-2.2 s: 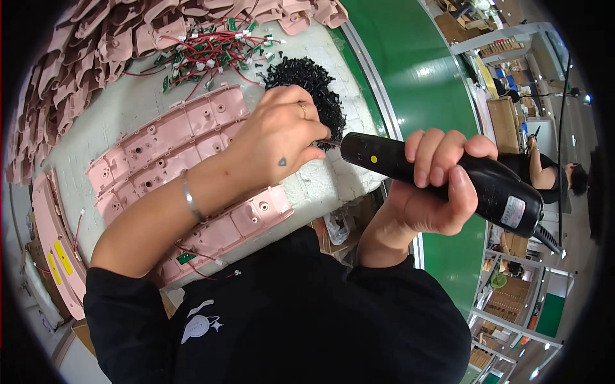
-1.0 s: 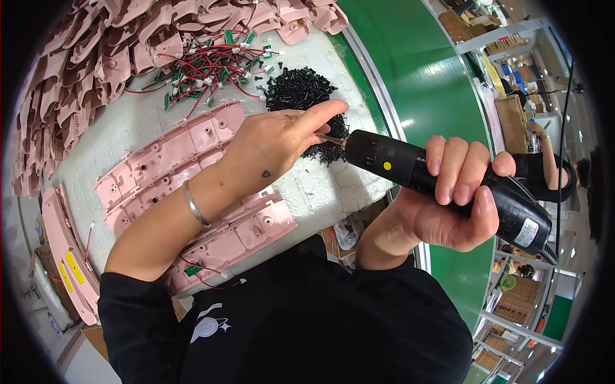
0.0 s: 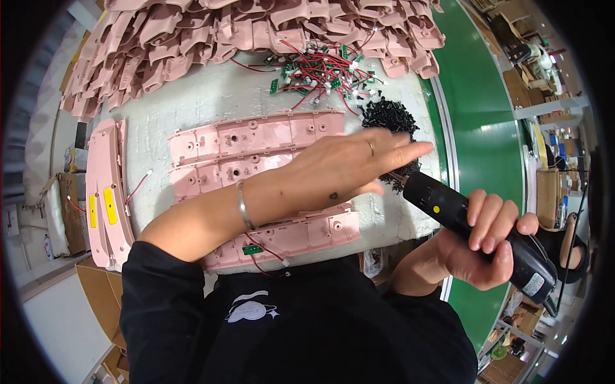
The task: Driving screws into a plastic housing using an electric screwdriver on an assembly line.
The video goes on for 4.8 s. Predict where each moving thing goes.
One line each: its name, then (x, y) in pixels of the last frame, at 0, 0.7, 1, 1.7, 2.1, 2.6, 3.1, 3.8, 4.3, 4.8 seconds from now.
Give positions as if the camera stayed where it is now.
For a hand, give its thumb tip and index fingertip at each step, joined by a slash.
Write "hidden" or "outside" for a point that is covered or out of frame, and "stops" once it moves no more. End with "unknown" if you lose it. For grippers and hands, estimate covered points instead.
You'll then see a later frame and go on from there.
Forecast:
black electric screwdriver: (479, 230) (484, 234) (483, 235) (483, 234) (483, 237) (456, 240) (310, 232) (232, 238) (344, 220) (477, 206)
green circuit board with red wire: (274, 86) (274, 86) (274, 86) hidden hidden (250, 153) (242, 175) stops
left hand: (371, 176)/(410, 149) (280, 89)/(268, 86) (274, 86)/(268, 74) (293, 53)/(307, 39) (295, 52)/(318, 43) (240, 155)/(245, 145) (242, 177)/(235, 177) (233, 185)/(233, 181) (235, 177)/(233, 172) (228, 178)/(229, 168)
right hand: (507, 254)/(527, 228) (504, 240)/(524, 213) (501, 239)/(521, 212) (497, 237)/(518, 209) (499, 239)/(520, 212) (485, 256)/(511, 216) (309, 247)/(328, 184) (205, 239)/(228, 200) (250, 199)/(261, 156) (472, 189)/(483, 173)

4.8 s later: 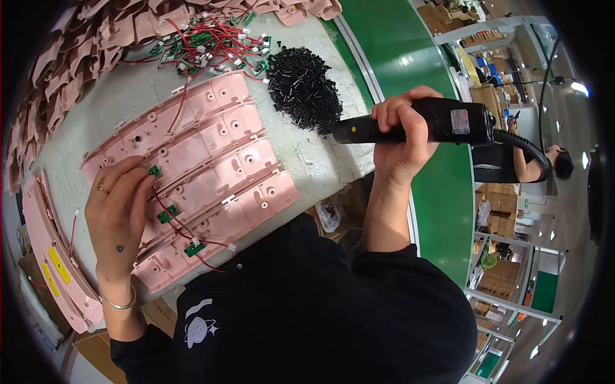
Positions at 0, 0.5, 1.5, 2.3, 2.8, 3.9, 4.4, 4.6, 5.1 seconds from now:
black electric screwdriver: (415, 123) (432, 137) (465, 174) (453, 165) (430, 156) (114, 194) (76, 218) (76, 214) (109, 245)
left hand: (145, 184)/(142, 173) (180, 171)/(178, 157) (335, 139)/(329, 123) (307, 144)/(305, 129) (270, 142)/(268, 131) (153, 185)/(142, 178) (151, 187)/(143, 176) (150, 186)/(142, 176) (148, 201)/(131, 195)
right hand: (404, 107)/(411, 88) (436, 124)/(442, 99) (512, 206)/(531, 170) (508, 192)/(523, 155) (488, 167)/(503, 125) (117, 192)/(77, 123) (81, 225)/(65, 175) (85, 215)/(52, 168) unknown

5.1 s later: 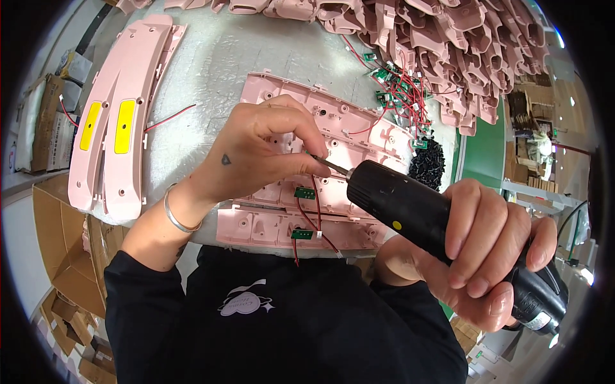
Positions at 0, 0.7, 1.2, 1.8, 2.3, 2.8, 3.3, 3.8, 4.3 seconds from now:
black electric screwdriver: (452, 235) (425, 204) (407, 217) (494, 235) (476, 241) (482, 248) (485, 245) (494, 256) (491, 265)
left hand: (315, 173)/(313, 157) (297, 122)/(305, 105) (302, 129)/(296, 118) (287, 121)/(290, 111) (191, 277)/(182, 280) (166, 277)/(165, 282) (189, 294)/(183, 299) (368, 199)/(400, 184) (380, 208)/(384, 199)
right hand: (490, 306)/(535, 263) (416, 220)/(461, 174) (361, 212)/(412, 183) (501, 227)/(518, 208) (481, 233)/(490, 219) (494, 252)/(507, 233) (499, 253)/(512, 235) (519, 277)/(538, 254) (517, 298)/(536, 272)

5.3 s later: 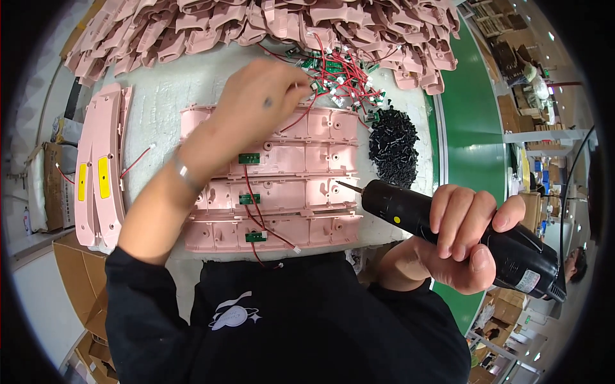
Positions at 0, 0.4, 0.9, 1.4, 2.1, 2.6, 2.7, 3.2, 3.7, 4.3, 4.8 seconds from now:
black electric screwdriver: (461, 233) (474, 231) (449, 209) (418, 172) (346, 103) (335, 118) (327, 117) (365, 106) (471, 208) (482, 230) (468, 258)
green circuit board with red wire: (315, 87) (304, 68) (234, 121) (261, 121) (264, 122) (265, 123) (265, 122) (264, 124) (255, 120) stops
left hand: (308, 102)/(306, 81) (302, 73)/(305, 64) (230, 123)/(232, 112) (256, 127)/(252, 123) (257, 128)/(253, 124) (254, 127)/(255, 124) (253, 127)/(255, 124) (255, 128)/(254, 124) (247, 125)/(244, 118) (299, 151)/(303, 137) (350, 197)/(351, 187)
right hand: (476, 258)/(501, 221) (484, 245)/(506, 214) (474, 226)/(496, 182) (420, 169)/(443, 113) (303, 90)/(315, 44) (273, 106)/(293, 71) (266, 110)/(285, 78) (308, 96)/(323, 59) (467, 192)/(477, 178) (488, 221)/(501, 201) (498, 304)/(526, 273)

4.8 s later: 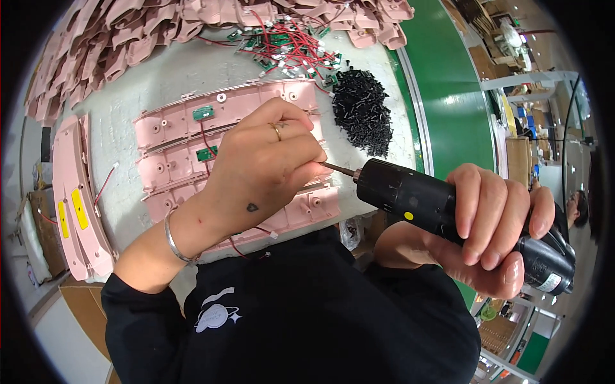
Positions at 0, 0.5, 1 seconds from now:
black electric screwdriver: (463, 219) (412, 230) (229, 41)
left hand: (316, 169)/(314, 158) (272, 167)/(272, 151) (198, 121)/(197, 108)
right hand: (508, 271)/(537, 229) (458, 304)/(512, 258) (204, 41)/outside

